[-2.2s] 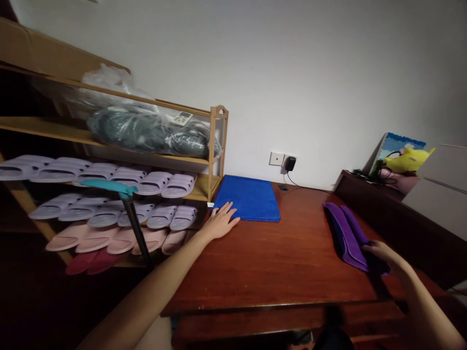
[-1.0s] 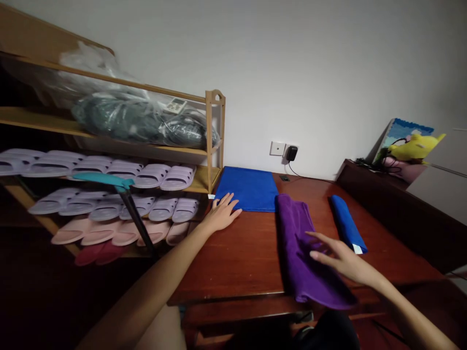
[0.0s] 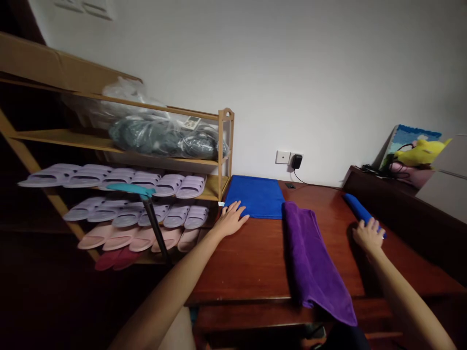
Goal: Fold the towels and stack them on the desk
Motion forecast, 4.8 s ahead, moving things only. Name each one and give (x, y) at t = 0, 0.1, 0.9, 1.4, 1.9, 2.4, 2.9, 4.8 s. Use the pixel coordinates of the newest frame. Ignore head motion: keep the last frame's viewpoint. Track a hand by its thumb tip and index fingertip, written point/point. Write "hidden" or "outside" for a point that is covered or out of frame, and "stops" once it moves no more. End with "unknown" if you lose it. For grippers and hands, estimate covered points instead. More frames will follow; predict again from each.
purple towel: (314, 261) (314, 261) (285, 275) (262, 269) (269, 273) (280, 267) (294, 266) (304, 262)
right hand: (350, 225)/(354, 223) (335, 226)/(336, 221) (305, 261)/(297, 244) (321, 309)/(307, 277) (331, 305)/(319, 286) (354, 287)/(347, 279) (374, 280)/(367, 267) (293, 185)/(295, 186)

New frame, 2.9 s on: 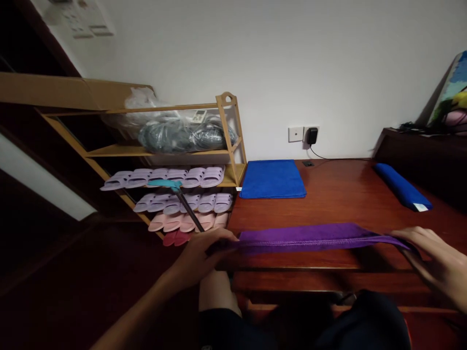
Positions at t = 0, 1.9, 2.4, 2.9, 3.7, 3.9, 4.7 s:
purple towel: (306, 237) (316, 234) (279, 239) (290, 240) (306, 233) (314, 232) (314, 232)
left hand: (231, 246)/(237, 243) (315, 276)/(309, 264) unknown
right hand: (400, 250)/(391, 237) (304, 159)/(307, 160) (255, 190)/(258, 191) (284, 177)/(281, 178) (349, 182)/(350, 183) (372, 186)/(372, 186) (392, 198)/(398, 195)

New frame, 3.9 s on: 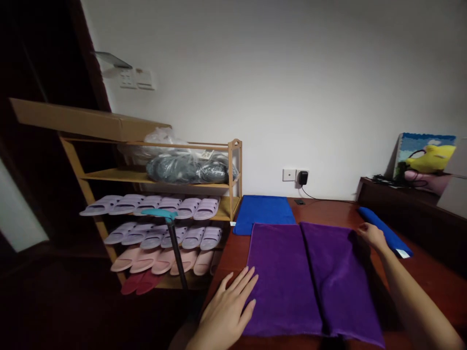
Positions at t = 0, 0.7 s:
right hand: (360, 230)/(360, 229) (379, 243)/(384, 240)

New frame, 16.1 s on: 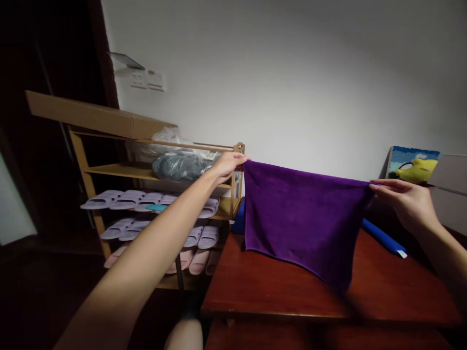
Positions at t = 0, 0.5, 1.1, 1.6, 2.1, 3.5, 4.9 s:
purple towel: (302, 220) (305, 217) (309, 212) (298, 237) (296, 282) (277, 283) (298, 331)
left hand: (250, 160)/(251, 161) (249, 166)/(248, 164) (240, 161)/(239, 158) (206, 171)/(204, 162) (220, 218)/(217, 215) (235, 240)/(238, 238) (204, 304)/(211, 311)
right hand: (370, 187)/(373, 181) (383, 181)/(388, 177) (411, 180)/(419, 174) unknown

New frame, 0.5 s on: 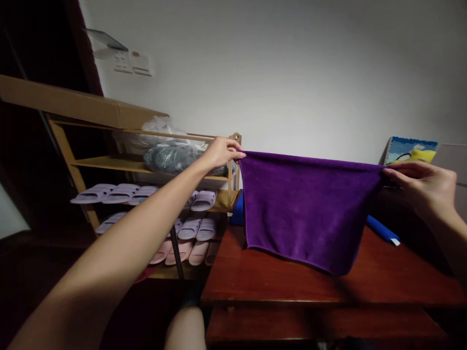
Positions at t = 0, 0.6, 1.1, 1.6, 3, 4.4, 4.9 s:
purple towel: (304, 208) (308, 203) (296, 229) (295, 273) (275, 273) (295, 317) (296, 277)
left hand: (245, 156)/(245, 155) (236, 151)/(235, 148) (197, 160)/(196, 150) (215, 210)/(212, 207) (232, 232)/(236, 230) (201, 296)/(209, 302) unknown
right hand: (383, 171)/(388, 167) (412, 170)/(420, 163) unknown

